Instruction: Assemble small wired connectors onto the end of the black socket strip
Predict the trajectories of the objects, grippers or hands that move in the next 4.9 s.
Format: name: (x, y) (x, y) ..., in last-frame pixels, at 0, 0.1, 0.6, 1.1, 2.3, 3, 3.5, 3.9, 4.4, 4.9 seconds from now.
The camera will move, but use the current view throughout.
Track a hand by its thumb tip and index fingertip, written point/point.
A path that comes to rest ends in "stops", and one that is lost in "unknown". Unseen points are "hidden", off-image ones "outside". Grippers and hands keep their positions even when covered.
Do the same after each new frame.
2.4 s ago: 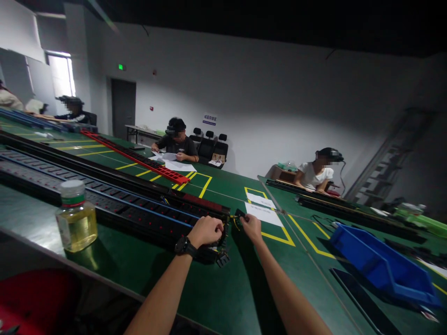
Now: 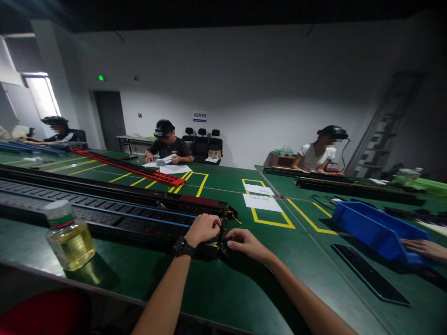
small black connector block: (225, 248) (225, 246) (238, 240) (262, 223) stops
right hand: (227, 244)/(225, 240) (228, 245)/(228, 243) (241, 235)/(242, 237) (269, 219)/(268, 220) (223, 244)/(216, 243) (223, 243)/(215, 238) (223, 243)/(216, 240) (219, 249)/(214, 244) (220, 238)/(217, 239) (222, 226)/(224, 227)

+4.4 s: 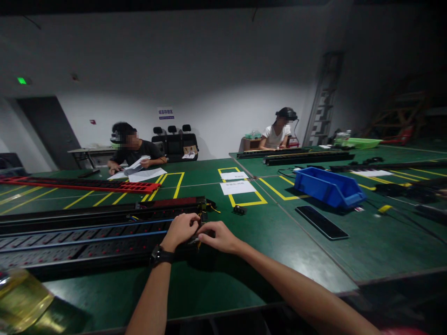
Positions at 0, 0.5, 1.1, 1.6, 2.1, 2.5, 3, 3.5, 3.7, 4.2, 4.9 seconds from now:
flat black end cover: hidden (204, 220) (233, 209) (238, 207) (238, 210) (237, 209) hidden hidden hidden (241, 211) (241, 211)
left hand: (196, 222)/(201, 222) (199, 223)/(201, 224) (198, 221)/(200, 223) (196, 222)/(198, 224) (198, 222)/(199, 223) (198, 221)/(199, 222) (196, 223)/(199, 222) (197, 222)/(200, 225) (194, 220)/(197, 223) (205, 212)/(208, 214) (212, 213)/(215, 215)
right hand: (200, 236)/(197, 238) (202, 223)/(203, 224) (236, 199)/(237, 206) (244, 198)/(245, 205) (247, 202)/(242, 201) (240, 204)/(236, 204) (235, 207)/(234, 211) (236, 207)/(235, 211) (236, 207)/(235, 211) (214, 216)/(211, 210) (213, 220)/(217, 224)

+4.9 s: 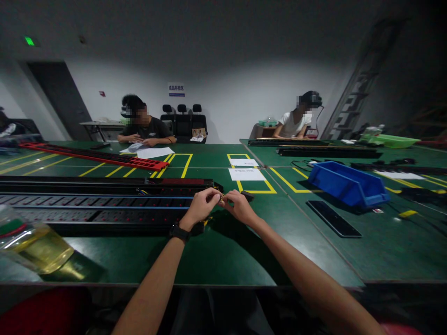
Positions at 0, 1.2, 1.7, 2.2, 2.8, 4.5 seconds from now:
black module with yellow wires: (218, 189) (218, 189) (218, 188) (220, 190) (222, 196) (247, 195)
left hand: (219, 196)/(222, 197) (202, 199)/(200, 205) stops
right hand: (220, 202)/(223, 206) (246, 202)/(254, 206) (222, 188)/(225, 187) (225, 190)/(226, 191) (228, 195)/(228, 197) (254, 188)/(251, 189)

